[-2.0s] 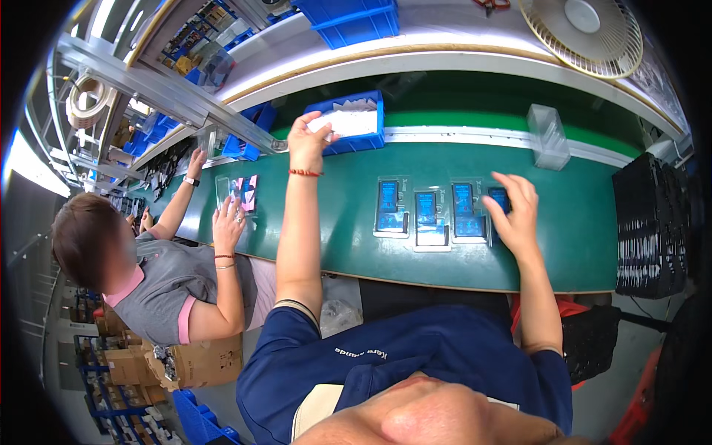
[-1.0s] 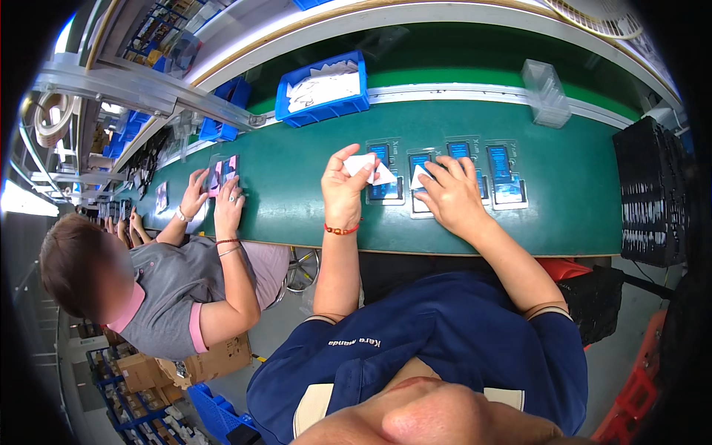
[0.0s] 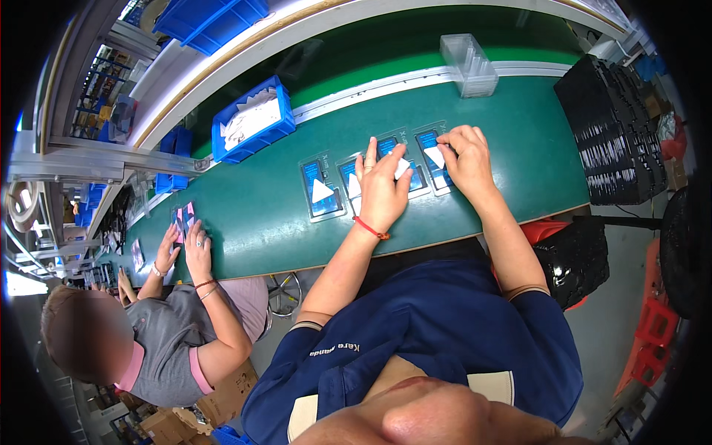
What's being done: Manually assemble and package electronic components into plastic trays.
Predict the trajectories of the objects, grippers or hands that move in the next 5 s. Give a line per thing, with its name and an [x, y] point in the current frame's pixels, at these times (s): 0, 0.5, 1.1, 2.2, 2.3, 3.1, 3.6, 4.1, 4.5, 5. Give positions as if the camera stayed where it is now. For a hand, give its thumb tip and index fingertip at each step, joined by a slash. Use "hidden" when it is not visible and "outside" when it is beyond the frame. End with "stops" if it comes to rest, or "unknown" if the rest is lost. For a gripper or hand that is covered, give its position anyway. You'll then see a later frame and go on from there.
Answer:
clear tray with blue battery: [320, 188] [312, 190] [208, 230] stops
clear tray with blue battery: [354, 185] [349, 183] [223, 220] [222, 231] stops
clear tray with blue battery: [397, 164] [389, 170] [243, 209] [238, 214] stops
clear tray with blue battery: [436, 159] [425, 162] [264, 208] stops
bunch of white triangular pieces: [400, 168] [390, 172] [242, 212] [237, 214] stops
black plastic tray: hidden hidden hidden [662, 127] [664, 209] [576, 261] hidden hidden hidden [573, 256]
clear plastic tray: hidden hidden hidden hidden hidden hidden hidden hidden [331, 50] [426, 125]
left hand: [409, 172]/[404, 148] [385, 192]/[356, 165] [242, 220]/[224, 208] [394, 170]/[397, 153] [390, 169]/[393, 152] [394, 168]/[398, 152] [422, 166]/[415, 145] unknown
right hand: [442, 147]/[443, 137] [423, 213]/[404, 166] [263, 239]/[246, 202] [655, 163]/[662, 158] [651, 196]/[660, 196] [572, 233]/[570, 233] [430, 156]/[422, 141] [277, 69]/[270, 47] [301, 55]/[293, 41] [427, 172]/[425, 151]

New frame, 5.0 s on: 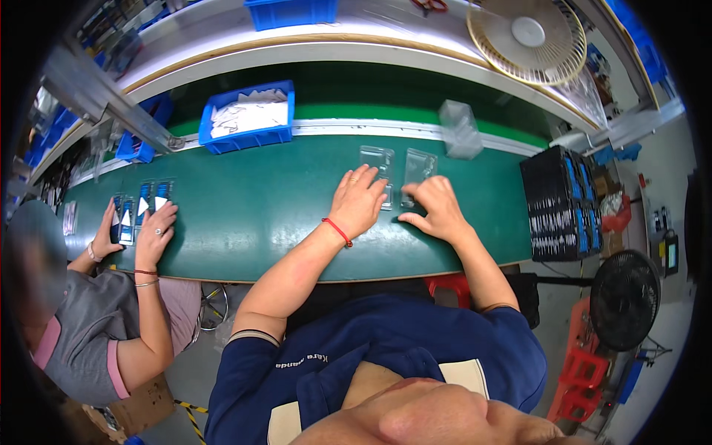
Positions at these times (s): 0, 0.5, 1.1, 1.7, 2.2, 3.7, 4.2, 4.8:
clear plastic tray: [376, 172] [366, 179] [366, 179] [352, 179] [338, 188] [348, 198] stops
clear plastic tray: hidden hidden hidden hidden [352, 188] [386, 206] stops
clear plastic tray: hidden [408, 174] [418, 199] stops
clear plastic tray: [418, 174] [410, 176] [450, 186] [457, 200] stops
left hand: [382, 197]/[384, 181] [398, 191]/[395, 188] [398, 196]/[395, 195] [339, 183]/[343, 184] [330, 187]/[334, 196] [306, 188]/[304, 189] stops
right hand: [404, 214]/[408, 196] [406, 197]/[422, 174] [435, 199]/[459, 184] [347, 196]/[358, 174] [341, 202]/[348, 185] [584, 198]/[587, 210] [564, 207]/[575, 211] [572, 157]/[579, 166]

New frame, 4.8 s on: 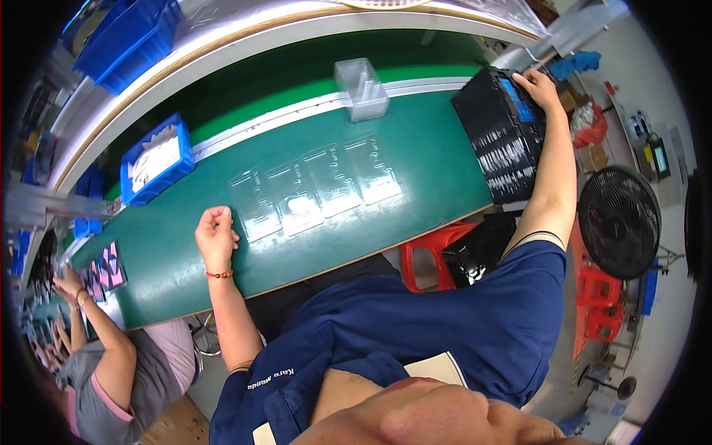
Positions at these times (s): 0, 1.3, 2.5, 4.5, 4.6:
blue and black battery: hidden hidden [267, 196] [246, 211] [246, 211]
blue and black battery: hidden hidden [214, 259] [266, 210] [266, 210]
blue and black battery: hidden hidden [191, 253] [291, 202] [294, 203]
left hand: [227, 209]/[227, 211] [220, 205]/[222, 206] [227, 251]/[229, 231] [320, 216]/[322, 200] [329, 219]/[329, 203]
right hand: [513, 75]/[526, 83] [504, 56]/[530, 63] [244, 183]/[242, 176] [308, 185]/[311, 166] [308, 186]/[311, 173]

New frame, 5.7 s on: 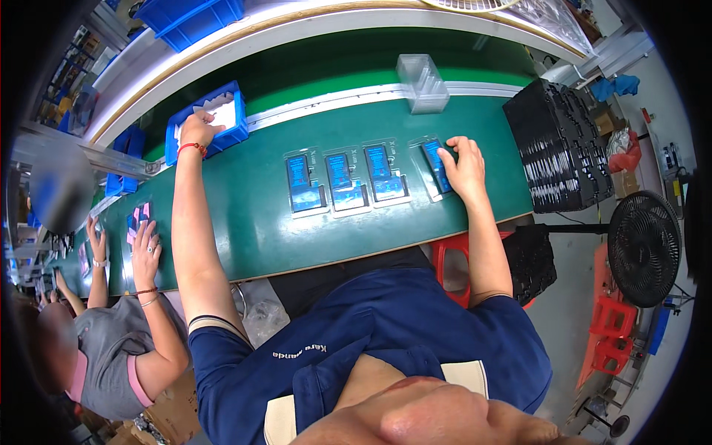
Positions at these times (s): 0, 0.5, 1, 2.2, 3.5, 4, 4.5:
clear plastic tray: [305, 182] [305, 182] [305, 182] [305, 182] [163, 230] [155, 243] [154, 245]
clear plastic tray: [346, 180] [346, 180] [346, 180] [346, 180] [175, 237] [150, 251] [150, 251]
clear plastic tray: [386, 172] [386, 172] [386, 172] [386, 172] hidden [142, 248] [142, 248]
clear plastic tray: [435, 168] [404, 173] [397, 174] [397, 174] hidden hidden [201, 214]
blue and black battery: [303, 184] [303, 184] [303, 184] [303, 184] [165, 227] [155, 241] [154, 243]
blue and black battery: [344, 181] [344, 181] [344, 181] [344, 181] [173, 236] [149, 250] [149, 250]
blue and black battery: [383, 172] [383, 172] [383, 172] [383, 172] hidden [142, 247] [142, 247]
blue and black battery: [436, 167] [399, 173] [393, 174] [393, 174] hidden hidden [198, 212]
bunch of white triangular pieces: hidden [198, 115] [260, 163] [296, 206] [170, 241] [154, 256] [151, 257]
left hand: [223, 128]/[210, 120] [206, 112]/[201, 113] [265, 154]/[266, 145] [298, 200]/[298, 193] [181, 229]/[169, 219] [157, 250]/[148, 255] [158, 250]/[150, 259]
right hand: [440, 151]/[450, 143] [406, 161]/[420, 139] [293, 157]/[290, 142] [330, 206]/[328, 188] unknown

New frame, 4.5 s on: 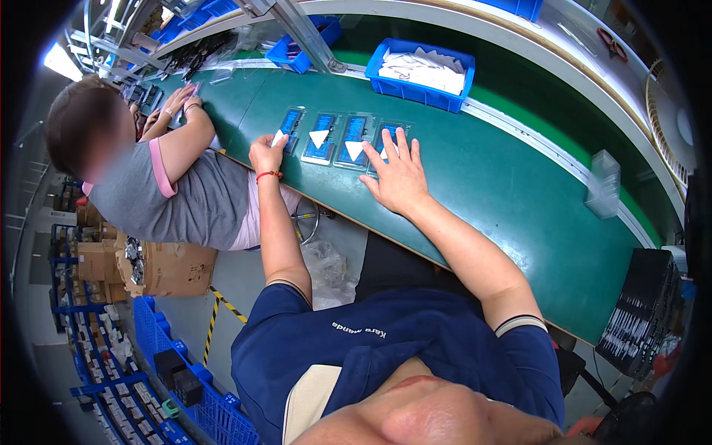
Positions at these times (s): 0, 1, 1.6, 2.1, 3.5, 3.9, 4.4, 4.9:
black plastic tray: hidden hidden hidden [659, 325] [571, 380] stops
clear plastic tray: [390, 145] hidden [416, 151] stops
blue and black battery: [389, 140] hidden [415, 150] stops
clear plastic tray: hidden hidden hidden hidden hidden hidden [574, 181] [569, 235]
left hand: [285, 137]/[270, 138] [280, 136]/[269, 132] [417, 155]/[416, 145] [524, 219]/[528, 217] [523, 220]/[525, 218] [528, 229]/[527, 228] [537, 207]/[539, 201] [529, 205]/[527, 210]

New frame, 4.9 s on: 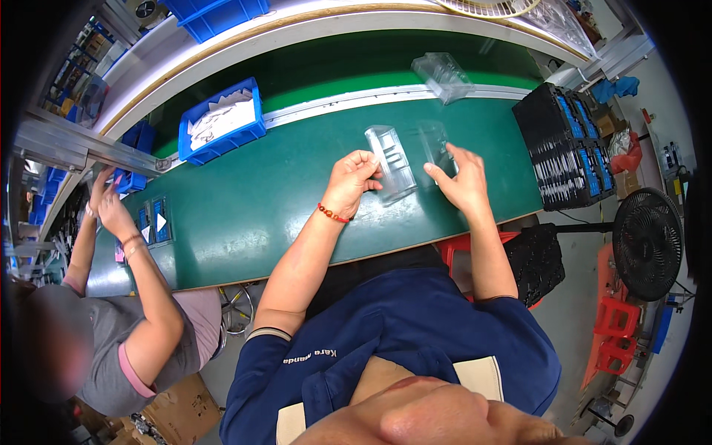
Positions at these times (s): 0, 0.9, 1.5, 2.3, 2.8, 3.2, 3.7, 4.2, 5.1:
clear plastic tray: [436, 150] [458, 159] stops
clear plastic tray: [390, 162] [418, 158] stops
clear plastic tray: hidden [367, 169] [386, 178] stops
clear plastic tray: [389, 162] [341, 180] [320, 187] stops
clear plastic tray: hidden hidden [363, 100] [385, 96] stops
bunch of blue and black batteries: hidden hidden hidden [590, 141] [582, 150] [580, 106] [566, 80] [570, 81] [330, 196]
left hand: [376, 157]/[378, 162] [327, 178]/[331, 182] [289, 183]/[292, 191] [309, 179]/[307, 175] [305, 180]/[306, 180] [303, 179]/[305, 180] [302, 181]/[304, 182] [300, 181]/[303, 180] [346, 213]/[343, 188]
right hand: [427, 166]/[447, 143] [358, 184]/[376, 148] [359, 111]/[378, 88] [583, 133]/[593, 145] [561, 142]/[579, 150] [570, 102]/[588, 116] [558, 89]/[576, 93] [559, 83]/[577, 92] [340, 183]/[334, 163]

